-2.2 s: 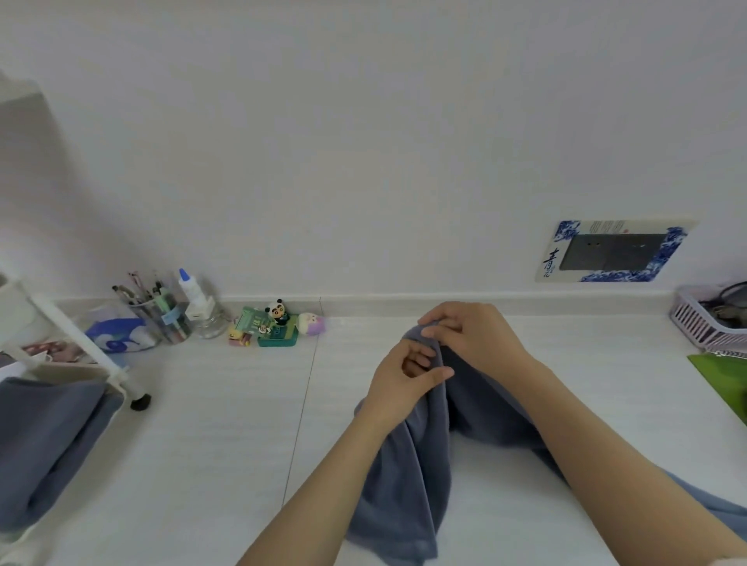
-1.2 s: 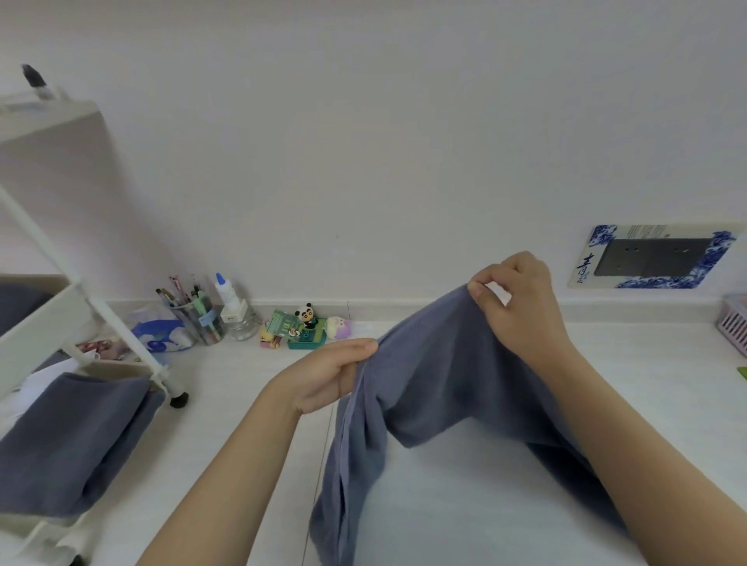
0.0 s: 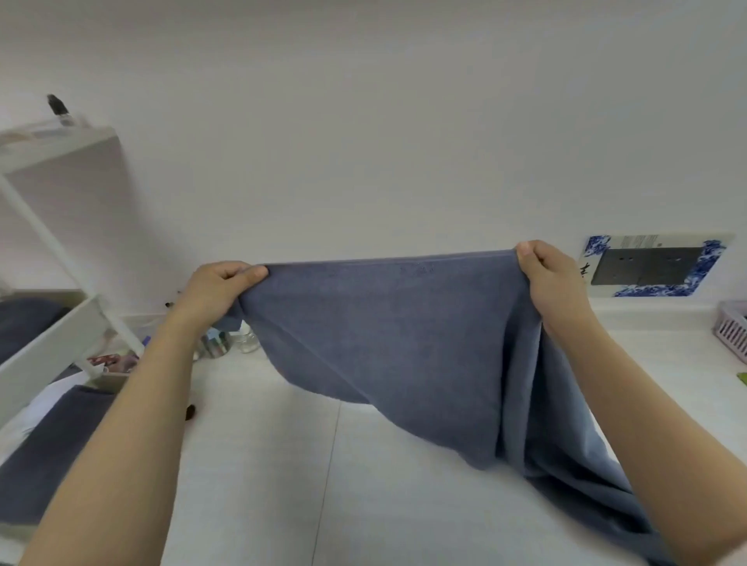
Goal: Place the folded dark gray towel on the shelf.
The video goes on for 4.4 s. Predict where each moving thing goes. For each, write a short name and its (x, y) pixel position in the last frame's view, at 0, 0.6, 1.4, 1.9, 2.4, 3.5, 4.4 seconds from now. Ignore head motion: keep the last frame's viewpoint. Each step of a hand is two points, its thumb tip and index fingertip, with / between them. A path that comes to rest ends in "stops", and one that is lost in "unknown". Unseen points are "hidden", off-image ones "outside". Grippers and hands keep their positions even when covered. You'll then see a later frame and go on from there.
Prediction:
dark gray towel: (455, 356) (397, 494) (356, 454) (354, 487) (364, 494) (368, 460) (397, 459)
left hand: (264, 266)/(256, 290) (266, 491)/(262, 519) (260, 498)/(239, 465) (295, 435)/(275, 415) stops
right hand: (519, 242)/(520, 270) (412, 471)/(415, 479) (340, 554)/(344, 463) (339, 481)/(346, 454) (382, 399)/(388, 412) (399, 368)/(409, 375) (446, 468)/(451, 439)

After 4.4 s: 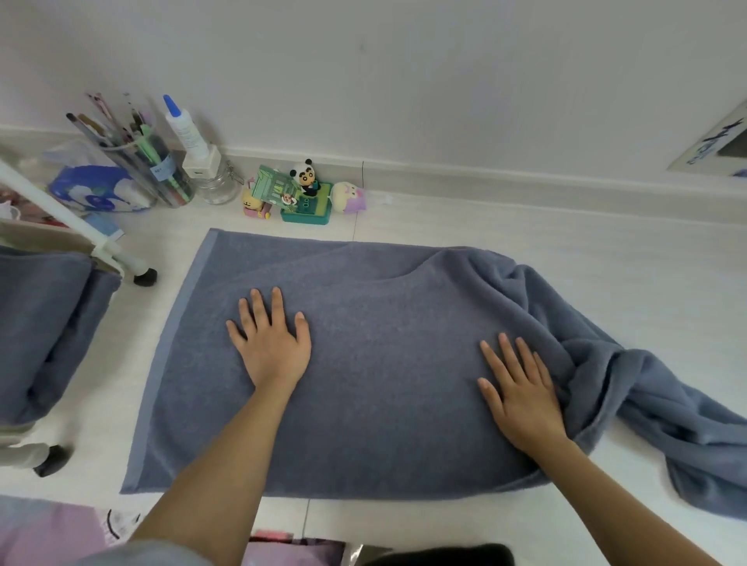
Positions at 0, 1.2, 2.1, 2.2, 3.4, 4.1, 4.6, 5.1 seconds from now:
dark gray towel: (420, 356) (434, 381) (575, 373) (613, 379) (608, 357) outside outside (685, 436)
left hand: (297, 315)/(272, 289) (529, 394)/(500, 358) outside outside outside outside outside (692, 126)/(726, 158)
right hand: (484, 376)/(487, 339) (662, 423)/(654, 405) outside outside outside outside outside outside

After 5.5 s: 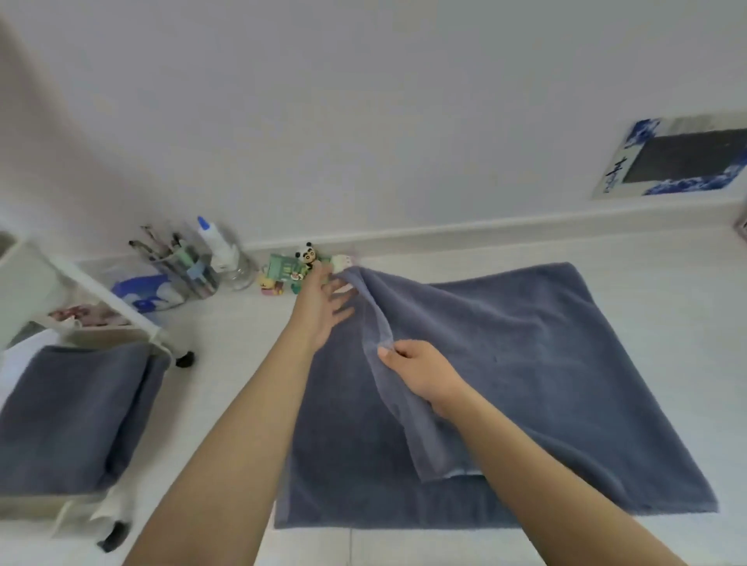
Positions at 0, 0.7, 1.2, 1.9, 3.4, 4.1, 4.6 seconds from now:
dark gray towel: (496, 385) (432, 367) (395, 423) (384, 438) (364, 408) (395, 401) (411, 408)
left hand: (321, 266)/(343, 273) (342, 451)/(326, 465) (269, 481)/(271, 499) (257, 531)/(243, 515) (300, 409)/(273, 397) (342, 336)/(324, 317) (398, 322)/(381, 298)
right hand: (380, 352)/(403, 370) (331, 412)/(322, 413) (280, 410)/(292, 390) (259, 422)/(275, 408) (283, 319)/(289, 321) (348, 316)/(351, 299) (430, 304)/(450, 304)

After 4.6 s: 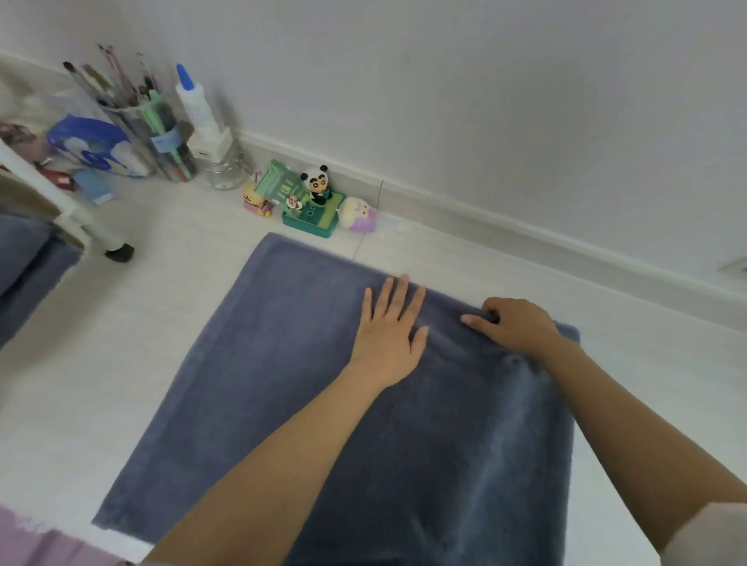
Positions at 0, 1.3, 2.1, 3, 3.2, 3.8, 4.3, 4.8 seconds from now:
dark gray towel: (379, 426) (384, 412) (372, 414) (394, 428) (398, 434) (381, 434) (382, 440) (391, 428)
left hand: (413, 319)/(406, 278) (480, 386)/(469, 347) (468, 390)/(460, 351) (489, 515)/(490, 465) (490, 510)/(489, 460) (483, 522)/(480, 469) (475, 524)/(480, 470) (473, 546)/(483, 484)
right hand: (462, 314)/(487, 325) (589, 411)/(577, 432) (590, 412)/(619, 427) outside outside (560, 535)/(559, 557) outside outside

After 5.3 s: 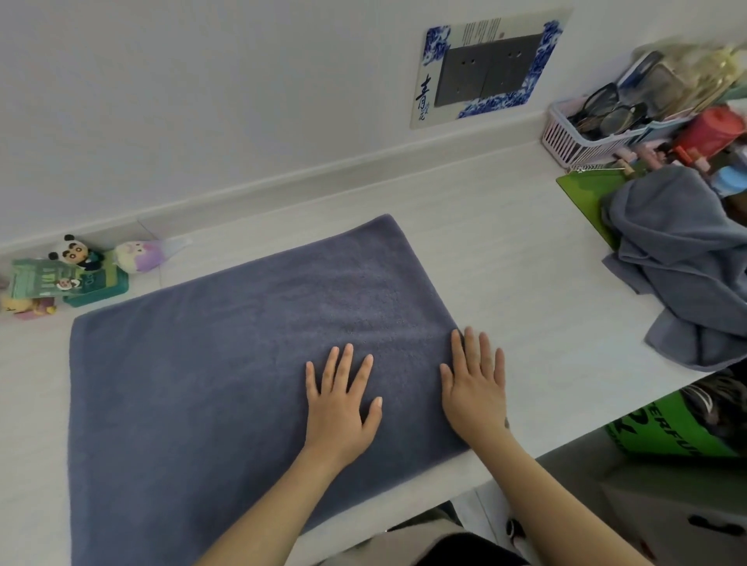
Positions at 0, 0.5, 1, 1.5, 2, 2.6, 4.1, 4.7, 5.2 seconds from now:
dark gray towel: (268, 385) (351, 335) (373, 328) (386, 328) (382, 330) (380, 348) (396, 327) (393, 325) (398, 330)
left hand: (378, 393)/(370, 355) (390, 260)/(383, 231) (356, 256)/(339, 235) (355, 292)/(333, 267) (343, 459)/(342, 448) (369, 503)/(362, 474) (339, 340)/(328, 352) (332, 337)/(323, 335) (343, 381)/(331, 353)
right hand: (440, 365)/(452, 330) (434, 316)/(430, 295) (410, 272)/(407, 261) (413, 282)/(404, 256) (412, 450)/(407, 446) (406, 463)/(406, 454) (435, 326)/(442, 320) (444, 324)/(448, 312) (466, 346)/(469, 318)

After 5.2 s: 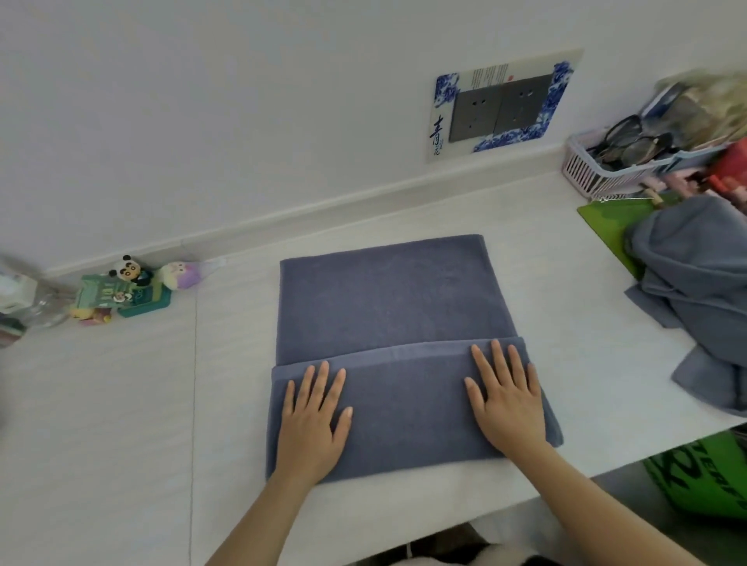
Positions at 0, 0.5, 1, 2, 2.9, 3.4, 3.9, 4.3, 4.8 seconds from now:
dark gray towel: (403, 356) (393, 362) (389, 391) (376, 350) (384, 349) (388, 345) (390, 345) (421, 341) (441, 328)
left hand: (346, 402)/(338, 375) (346, 476)/(348, 461) (337, 465)/(327, 469) (330, 302)/(316, 304) (335, 324)/(335, 308) (304, 331)/(285, 330) (302, 313)/(303, 310) (389, 274)/(368, 280) (504, 304)/(484, 299)
right hand: (469, 377)/(477, 348) (437, 466)/(434, 448) (436, 463)/(450, 470) (395, 292)/(408, 292) (418, 292)/(422, 289) (372, 316)/(375, 301) (370, 315)/(372, 301) (486, 337)/(487, 329) (542, 317)/(506, 322)

